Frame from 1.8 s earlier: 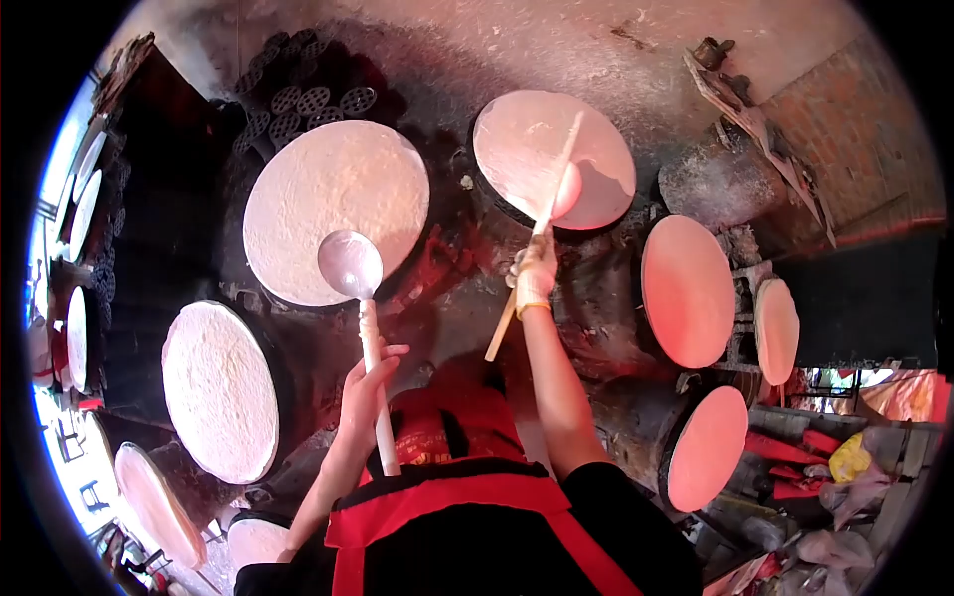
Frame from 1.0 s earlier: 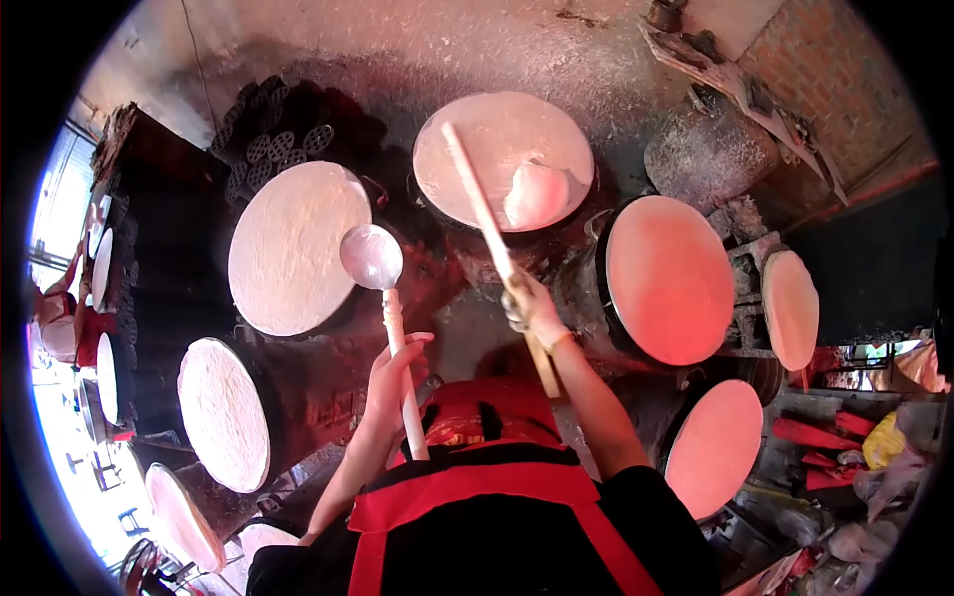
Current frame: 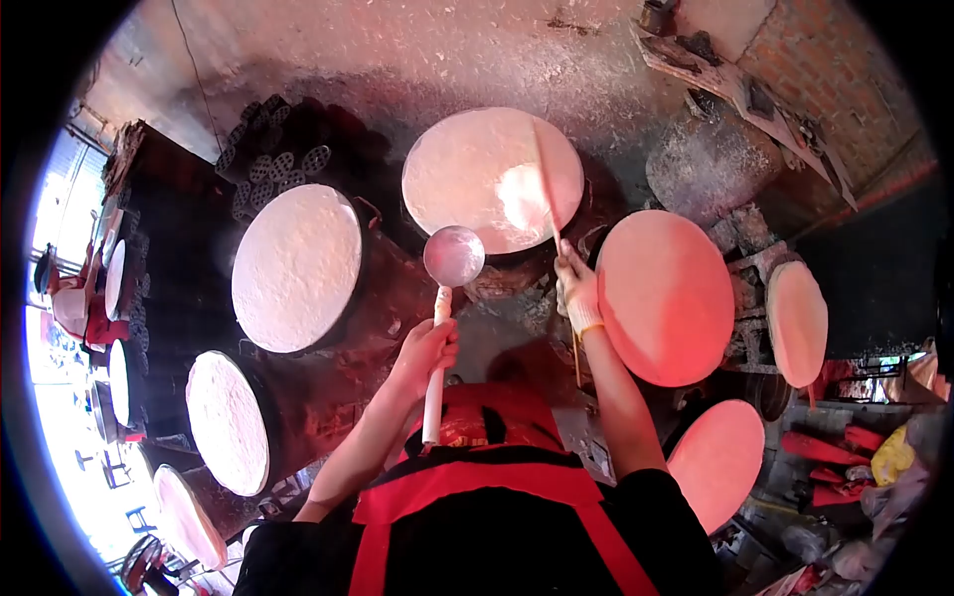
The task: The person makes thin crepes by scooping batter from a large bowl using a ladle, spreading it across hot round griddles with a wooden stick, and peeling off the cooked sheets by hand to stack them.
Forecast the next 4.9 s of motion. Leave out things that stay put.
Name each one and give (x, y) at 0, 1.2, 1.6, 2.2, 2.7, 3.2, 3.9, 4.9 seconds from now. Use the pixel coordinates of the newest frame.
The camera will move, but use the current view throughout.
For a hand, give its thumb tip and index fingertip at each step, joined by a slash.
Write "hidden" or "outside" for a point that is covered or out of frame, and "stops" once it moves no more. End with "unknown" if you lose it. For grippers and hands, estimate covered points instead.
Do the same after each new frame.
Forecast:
metal ladle with pale handle: (443, 305) (392, 327) (484, 425) (589, 486) (553, 500) (542, 358) (682, 359) (729, 298)
long flat wooden spreader stick: (559, 250) (535, 345) (608, 434) (759, 418) (624, 361) (838, 271) (787, 388) (713, 402)
thin round crepe: (665, 298) (665, 298) (665, 298) (665, 298) (669, 303) (764, 261) (794, 325) (798, 327)
left hand: (450, 322)/(456, 325) (394, 356)/(389, 359) (467, 438)/(475, 442) (577, 491)/(591, 492) (548, 510)/(557, 505) (540, 373)/(545, 371) (677, 379)/(679, 375) (714, 294)/(721, 293)
right hand: (559, 259)/(553, 257) (519, 385)/(532, 365) (596, 435)/(616, 422) (745, 459)/(743, 460) (627, 386)/(658, 348) (826, 294)/(823, 294) (802, 381)/(799, 377) (682, 437)/(703, 425)

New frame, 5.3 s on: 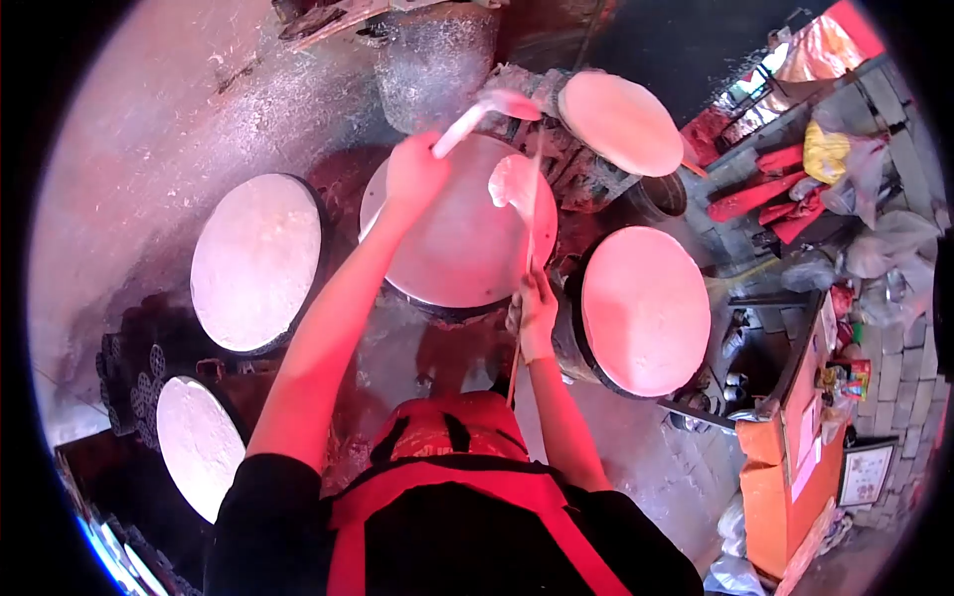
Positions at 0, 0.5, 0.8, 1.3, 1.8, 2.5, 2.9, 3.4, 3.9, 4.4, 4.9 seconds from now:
metal ladle with pale handle: (465, 124) (324, 335) (324, 372) (366, 416) (392, 417) (428, 457) (394, 431) (324, 512) (334, 506) (377, 486) (428, 445)
long flat wooden spreader stick: (528, 268) (468, 250) (523, 264) (546, 241) (541, 224) (515, 249) (546, 305) (359, 277) (449, 347) (507, 337) (554, 292)
left hand: (443, 152)/(443, 149) (348, 341)/(347, 355) (345, 370)/(348, 379) (387, 412)/(386, 402) (411, 407)/(407, 396) (451, 445)/(444, 436) (420, 435)/(416, 424) (348, 518)/(347, 509) (354, 514)/(358, 503) (399, 493)/(403, 480) (454, 453)/(455, 440)
right hand: (528, 275)/(533, 259) (461, 243)/(466, 228) (516, 277)/(518, 261) (546, 255)/(541, 239) (560, 236)/(544, 223) (546, 256)/(527, 252) (594, 329)/(572, 316) (355, 295)/(356, 275) (448, 358)/(459, 335) (516, 348)/(511, 330) (566, 306)/(556, 291)

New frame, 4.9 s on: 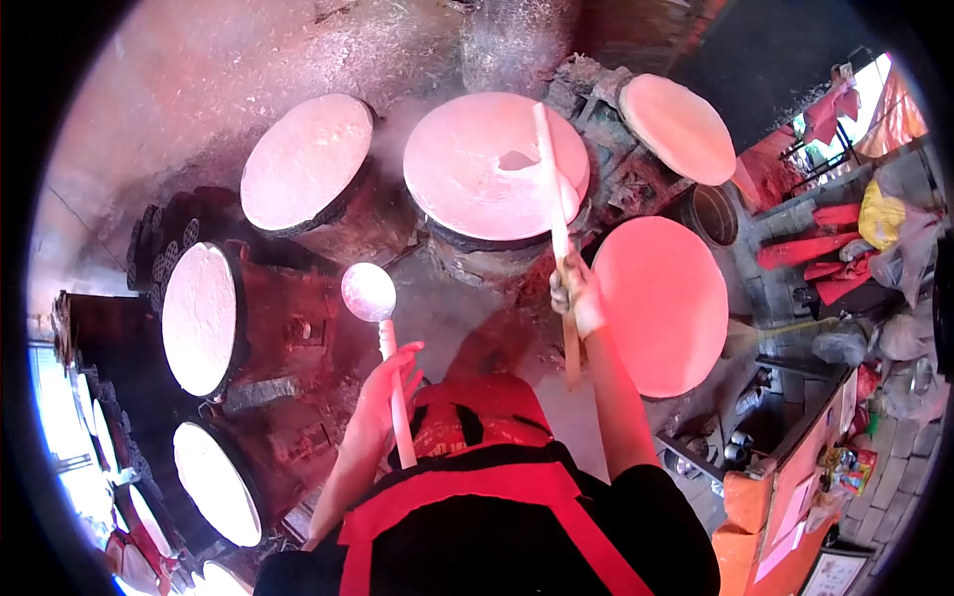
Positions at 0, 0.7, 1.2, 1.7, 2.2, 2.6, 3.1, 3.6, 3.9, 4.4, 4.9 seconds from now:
metal ladle with pale handle: (388, 340) (393, 297) (402, 290) (474, 221) (411, 272) (391, 372) (367, 414) (378, 412) (379, 411) (378, 415) (396, 416)
long flat wooden spreader stick: (560, 244) (510, 233) (550, 231) (507, 266) (509, 276) (410, 341) (361, 439) (376, 443) (376, 445) (367, 446) (376, 443)
left hand: (408, 356)/(416, 347) (399, 317)/(403, 316) (405, 304)/(412, 309) (484, 228)/(479, 228) (418, 273)/(424, 277) (389, 367)/(405, 383) (374, 416)/(380, 415) (383, 414)/(388, 409) (384, 414)/(389, 408) (382, 419)/(390, 415) (400, 421)/(407, 420)
right hand: (568, 259)/(564, 246) (508, 234)/(511, 223) (546, 235)/(555, 220) (509, 282)/(509, 270) (521, 304)/(525, 281) (447, 375)/(441, 350) (460, 301)/(455, 295) (463, 275)/(464, 274) (462, 277)/(462, 276) (533, 348)/(535, 343) (560, 357)/(561, 355)

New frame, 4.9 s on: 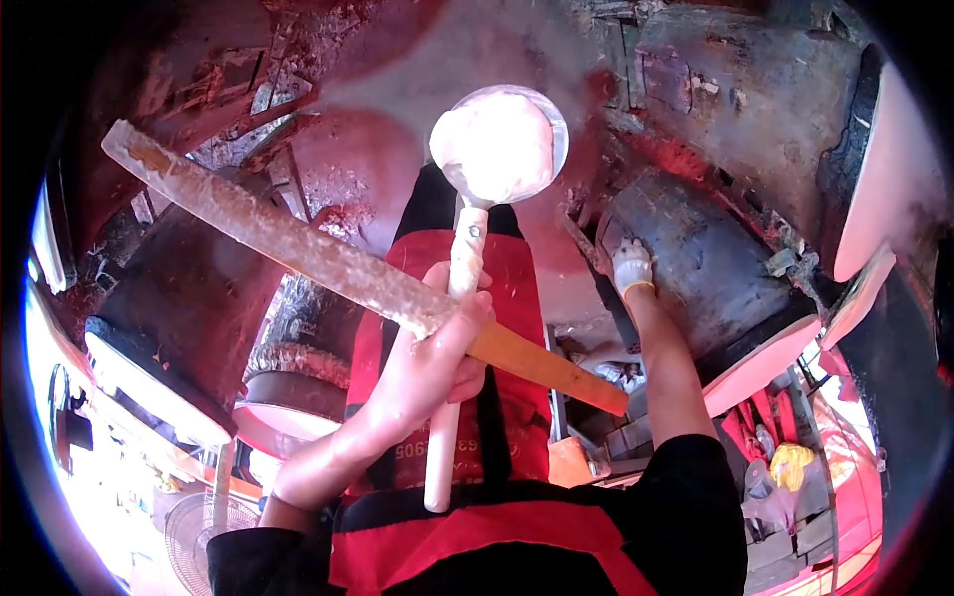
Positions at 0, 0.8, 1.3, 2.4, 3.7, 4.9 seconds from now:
metal ladle with pale handle: (468, 256) (479, 264) (509, 281) (604, 502) (898, 410) (362, 497)
long flat wooden spreader stick: (365, 283) (371, 291) (389, 303) (583, 490) (862, 436) (352, 512)
thin round crepe: (757, 368) (757, 368) (757, 368) (699, 410) (898, 300) (898, 300)
left hand: (485, 297)/(487, 283) (500, 309)/(499, 295) (525, 332)/(528, 310) (595, 517)/(608, 489) (893, 428)/(883, 411) (362, 496)/(353, 492)
right hand: (621, 259)/(621, 255) (621, 255)/(618, 250) (614, 254)/(614, 251) (662, 437)/(672, 435) (801, 377)/(801, 368) (375, 522)/(354, 514)

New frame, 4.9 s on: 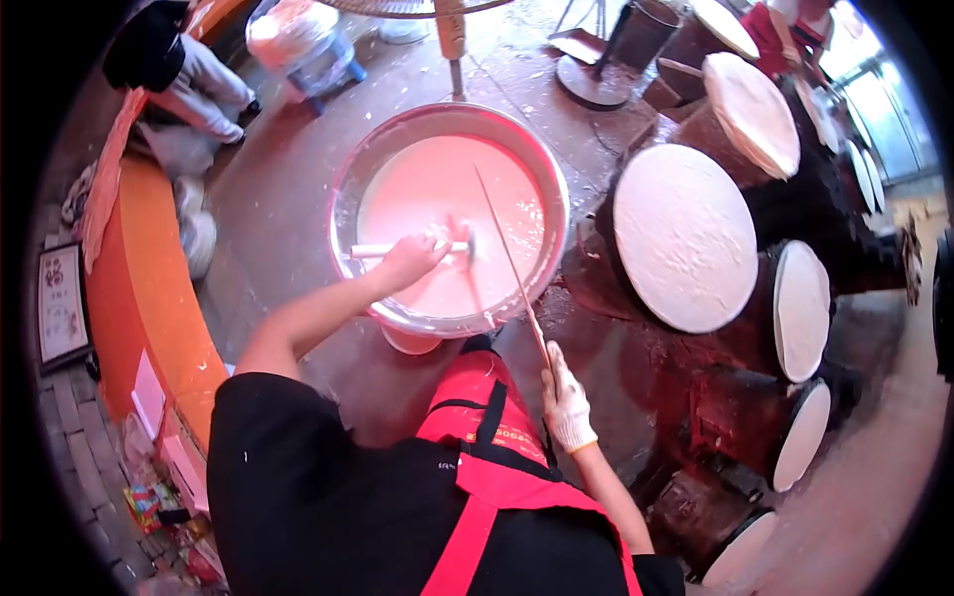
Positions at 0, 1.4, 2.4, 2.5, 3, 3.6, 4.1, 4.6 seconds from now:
metal ladle with pale handle: (425, 247) (423, 177) outside outside outside outside (615, 580) (586, 575)
long flat wooden spreader stick: (532, 320) (546, 343) outside outside outside outside outside outside
left hand: (434, 255)/(441, 242) (436, 171)/(422, 194) outside outside outside outside (594, 581)/(594, 576) (564, 578)/(562, 575)
right hand: (548, 375)/(557, 346) (512, 401)/(550, 387) outside outside outside outside outside outside

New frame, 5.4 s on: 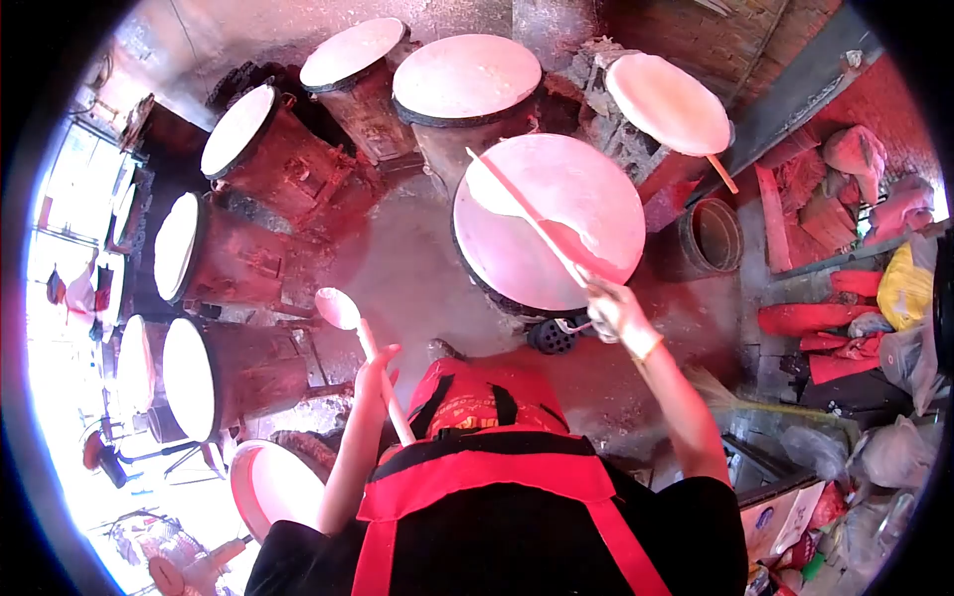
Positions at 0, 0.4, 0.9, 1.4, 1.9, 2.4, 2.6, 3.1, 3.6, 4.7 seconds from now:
metal ladle with pale handle: (368, 343) (358, 365) (360, 344) (331, 309) (271, 348) (302, 339) (318, 341) (372, 347) (413, 358) (459, 339)
long flat wooden spreader stick: (574, 271) (576, 261) (574, 306) (551, 361) (439, 241) (458, 295) (499, 326) (573, 337) (593, 339) (614, 350)
left hand: (389, 351)/(391, 350) (378, 379)/(381, 371) (376, 365)/(383, 363) (336, 328)/(345, 324) (279, 356)/(287, 351) (311, 356)/(321, 350) (327, 357)/(338, 351) (388, 365)/(392, 363) (414, 369)/(424, 371) (457, 349)/(467, 355)
right hand: (590, 292)/(580, 280) (598, 280)/(586, 266) (595, 340)/(588, 316) (526, 406)/(523, 386) (444, 244)/(434, 247) (458, 291)/(454, 289) (497, 344)/(504, 329) (578, 353)/(578, 337) (588, 347)/(583, 340) (611, 369)/(615, 351)

